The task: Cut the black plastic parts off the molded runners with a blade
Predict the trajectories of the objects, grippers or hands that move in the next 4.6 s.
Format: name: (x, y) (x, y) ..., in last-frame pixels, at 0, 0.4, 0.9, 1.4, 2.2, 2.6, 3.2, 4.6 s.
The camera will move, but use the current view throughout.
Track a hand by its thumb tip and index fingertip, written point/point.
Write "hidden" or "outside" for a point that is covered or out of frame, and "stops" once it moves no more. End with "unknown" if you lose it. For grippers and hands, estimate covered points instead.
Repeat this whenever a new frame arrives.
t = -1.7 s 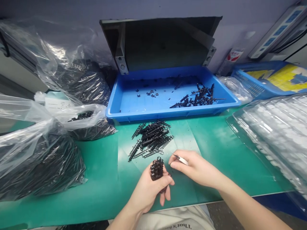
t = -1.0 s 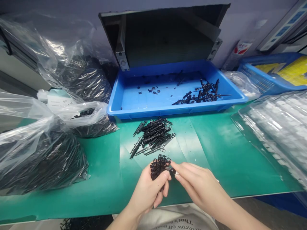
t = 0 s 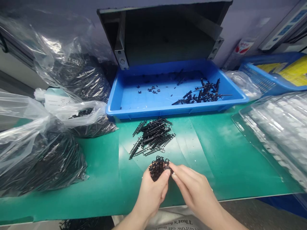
white-handled craft knife: (173, 173) (177, 135) (187, 152) (177, 168) (176, 173) (173, 171) (186, 140) (176, 174)
bunch of black plastic strips: (158, 168) (148, 169) (143, 162) (154, 165) (157, 167) (156, 167) (142, 165) (156, 167)
black plastic strip: hidden (168, 135) (175, 166) (164, 167) (166, 166) (165, 166) hidden hidden
black plastic strip: hidden hidden hidden hidden hidden hidden (174, 146) (167, 166)
left hand: (170, 167)/(164, 177) (161, 169)/(157, 171) (160, 165)/(154, 160) (169, 166)/(164, 166) (171, 169)/(167, 174) (169, 166)/(164, 174) (155, 161)/(153, 157) (171, 170)/(168, 176)
right hand: (176, 175)/(165, 165) (171, 137)/(169, 134) (177, 154)/(174, 155) (177, 166)/(166, 159) (177, 175)/(164, 164) (174, 172)/(163, 163) (180, 143)/(178, 142) (178, 176)/(165, 167)

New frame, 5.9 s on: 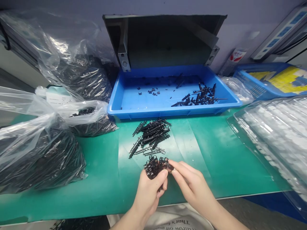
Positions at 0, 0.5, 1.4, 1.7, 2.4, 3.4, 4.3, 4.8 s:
white-handled craft knife: (173, 169) (174, 135) (182, 158) (179, 165) (177, 170) (176, 168) hidden hidden
bunch of black plastic strips: (153, 167) (145, 168) (158, 166) (157, 164) (157, 166) (158, 167) (163, 162) (109, 151)
black plastic strip: hidden (166, 135) (167, 166) (167, 163) (169, 164) (169, 163) hidden hidden
left hand: (168, 167)/(167, 174) (157, 168)/(156, 166) (174, 168)/(173, 169) (171, 166)/(170, 168) (171, 168)/(171, 171) (169, 167)/(169, 171) (176, 168)/(171, 168) unknown
right hand: (174, 170)/(164, 161) (170, 138)/(168, 135) (172, 158)/(165, 155) (180, 167)/(168, 158) (179, 171)/(168, 162) (178, 169)/(169, 161) unknown

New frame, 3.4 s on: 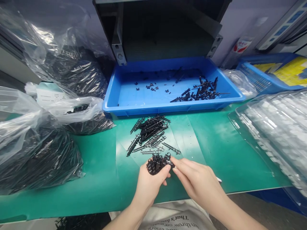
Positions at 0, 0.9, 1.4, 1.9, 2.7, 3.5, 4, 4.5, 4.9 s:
white-handled craft knife: (174, 166) hidden hidden (188, 154) (178, 176) (176, 177) (174, 177) (173, 157) (178, 148)
bunch of black plastic strips: (156, 164) (161, 159) (104, 150) outside hidden hidden hidden hidden hidden
black plastic strip: (171, 148) (171, 148) (171, 148) (172, 151) (169, 169) (169, 171) (167, 171) (146, 170) (137, 168)
black plastic strip: hidden hidden hidden hidden hidden hidden hidden (153, 152) (159, 151)
left hand: (168, 164)/(167, 168) (174, 165)/(170, 165) unknown

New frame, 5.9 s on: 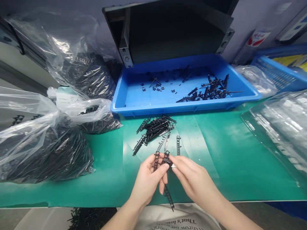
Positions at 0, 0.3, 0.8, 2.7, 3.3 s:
black plastic strip: (156, 161) (156, 163) (154, 165) hidden (148, 170)
black plastic strip: (167, 185) (167, 186) (168, 186) hidden (157, 168)

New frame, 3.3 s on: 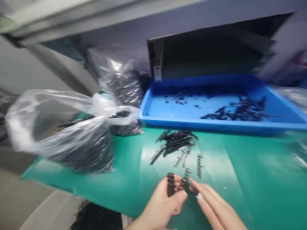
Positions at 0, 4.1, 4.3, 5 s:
white-handled craft knife: hidden (206, 193) (200, 201) (196, 206)
black plastic strip: (170, 184) (168, 184) (169, 186) (166, 190)
black plastic strip: (199, 165) (184, 185) (186, 190) (185, 194)
left hand: (187, 187)/(184, 186) (192, 185)/(187, 185) (193, 192)/(188, 188) (189, 199)/(185, 189)

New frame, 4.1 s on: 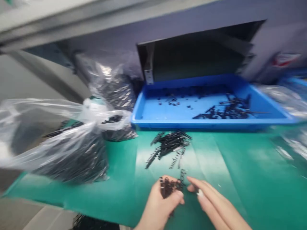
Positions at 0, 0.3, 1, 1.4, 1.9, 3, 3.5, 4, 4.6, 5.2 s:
white-handled craft knife: (200, 192) (195, 201) (191, 207) (191, 206) (189, 203) (204, 203) (198, 208) (193, 198) (191, 199) (185, 162)
black plastic strip: (163, 187) (164, 189) (162, 193) (163, 195) (163, 193) (166, 190) (168, 193) (165, 189) (164, 189) hidden
black plastic strip: (178, 187) (182, 191) (181, 196) (183, 197) (181, 194) (177, 185) (179, 186) (175, 185) (174, 185) hidden
black plastic strip: (182, 176) (182, 176) (182, 176) (182, 176) (182, 176) (187, 196) (189, 193) (186, 190) (184, 190) hidden
small bunch of black plastic strips: (168, 188) (170, 190) (168, 193) (169, 195) (169, 194) (171, 189) (173, 191) (170, 189) (169, 189) (157, 180)
left hand: (186, 186)/(181, 187) (187, 193)/(183, 190) (184, 200)/(181, 190) (183, 201)/(182, 189) (182, 195)/(181, 190) (184, 190)/(182, 190) (188, 193)/(186, 190) (188, 193)/(183, 193) (184, 191)/(180, 196) (167, 179)/(166, 194)
right hand: (200, 198)/(185, 178) (193, 203)/(178, 184) (193, 209)/(178, 192) (192, 207)/(179, 192) (191, 207)/(180, 191) (192, 200)/(199, 217) (190, 202)/(191, 218) (195, 202)/(184, 185) (193, 200)/(181, 184) (178, 164)/(186, 167)

